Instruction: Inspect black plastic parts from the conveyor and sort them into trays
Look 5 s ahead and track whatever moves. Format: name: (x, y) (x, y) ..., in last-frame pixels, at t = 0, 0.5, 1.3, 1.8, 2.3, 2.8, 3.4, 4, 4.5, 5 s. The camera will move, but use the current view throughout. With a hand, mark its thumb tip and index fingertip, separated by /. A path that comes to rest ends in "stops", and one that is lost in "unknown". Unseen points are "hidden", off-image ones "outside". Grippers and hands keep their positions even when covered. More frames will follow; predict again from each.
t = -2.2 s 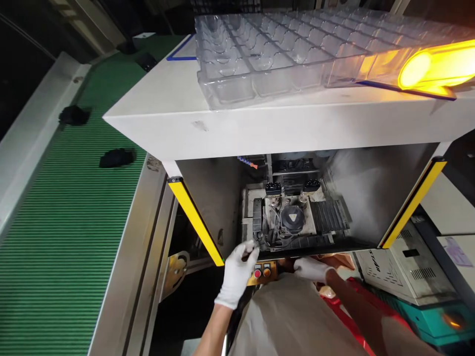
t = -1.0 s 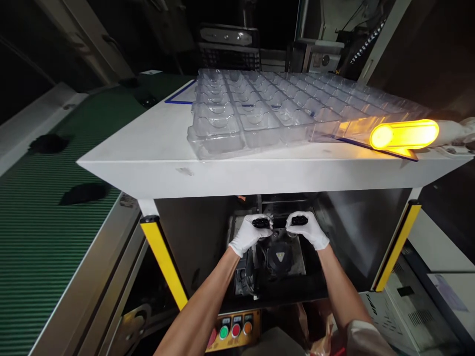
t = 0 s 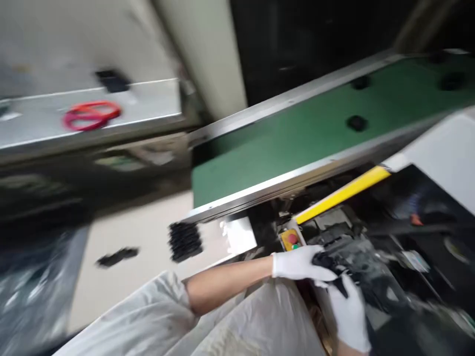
black plastic part: (324, 261) (102, 295) (105, 268) (93, 272) (93, 272) hidden hidden hidden hidden hidden
black plastic part: (339, 285) (134, 286) (117, 260) stops
black plastic part: hidden hidden hidden (165, 254) (139, 268) (222, 260) (437, 269) (427, 267) (422, 264) (418, 261)
black plastic part: hidden hidden hidden (183, 250) (182, 263) (256, 291) outside outside outside (474, 329)
left hand: (341, 279)/(331, 273) (107, 296)/(110, 292) (98, 279)/(91, 267) (168, 264)/(174, 255) (144, 267)/(155, 262) (226, 261)/(229, 257) (457, 296)/(434, 283) (449, 295)/(425, 275) (445, 281)/(422, 276) (372, 262)/(368, 258)
right hand: (330, 276)/(331, 274) (126, 296)/(144, 289) (127, 263)/(132, 255) (185, 257)/(188, 248) (177, 267)/(189, 260) (250, 275)/(255, 277) (462, 301)/(460, 306) (453, 306)/(453, 311) (436, 287)/(433, 303) unknown

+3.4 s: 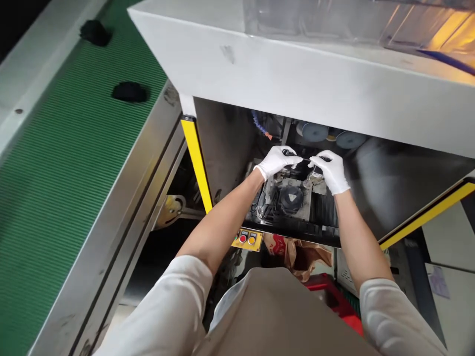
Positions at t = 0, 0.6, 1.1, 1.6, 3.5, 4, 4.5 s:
black air blow gun: hidden hidden hidden hidden hidden (208, 291) outside
left hand: (305, 159)/(296, 162) (298, 164)/(291, 163) (302, 154)/(293, 164) (266, 187)/(266, 186) outside outside outside
right hand: (311, 158)/(313, 161) (310, 165)/(313, 168) (304, 161)/(309, 172) unknown

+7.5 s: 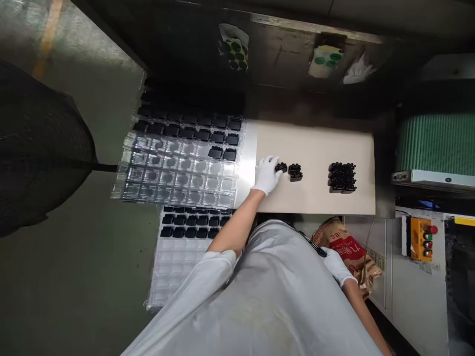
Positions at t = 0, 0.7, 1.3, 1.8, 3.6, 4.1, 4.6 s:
black plastic part: (295, 176) (295, 176) (295, 176) (295, 176) (264, 250) (222, 244) (219, 245)
black plastic part: (281, 167) (281, 231) (233, 185) (196, 149) stops
black air blow gun: hidden (337, 247) (328, 233) (316, 229) (311, 243) (303, 253) hidden
left hand: (276, 170)/(275, 160) (288, 233)/(282, 225) (270, 229)/(276, 220) (195, 147)/(191, 147) (262, 260)/(262, 247) (222, 245)/(223, 242) (275, 198)/(272, 187)

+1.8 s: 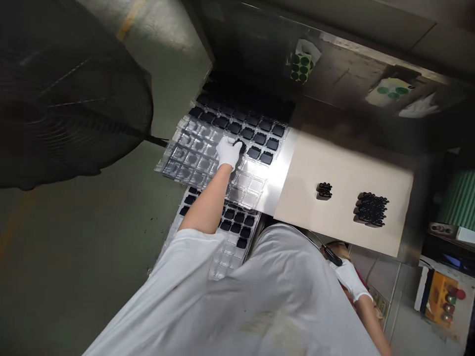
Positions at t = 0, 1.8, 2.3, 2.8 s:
black plastic part: (324, 194) (273, 260) (231, 239) (230, 240)
black air blow gun: (332, 256) (322, 268) (311, 275) hidden
left hand: (239, 144)/(235, 143) (269, 269)/(271, 255) (231, 240)/(232, 237) (299, 213)/(298, 201)
right hand: (330, 265)/(331, 263) (320, 276)/(326, 281) (297, 268)/(301, 268) unknown

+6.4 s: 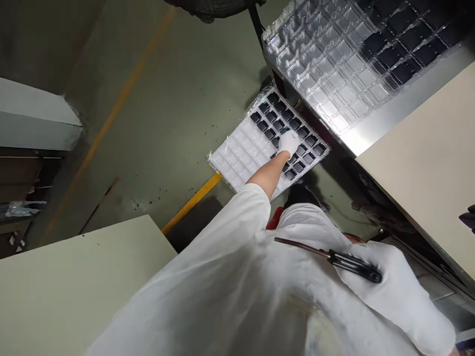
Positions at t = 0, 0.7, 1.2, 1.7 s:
black air blow gun: (351, 264) (378, 316) (376, 316) (308, 342)
left hand: (294, 138)/(297, 140) (309, 155)/(311, 158) (302, 141)/(306, 142) (309, 139)/(313, 138)
right hand: (342, 263)/(354, 278) (362, 307)/(390, 331) (358, 312)/(357, 316) (294, 346)/(294, 352)

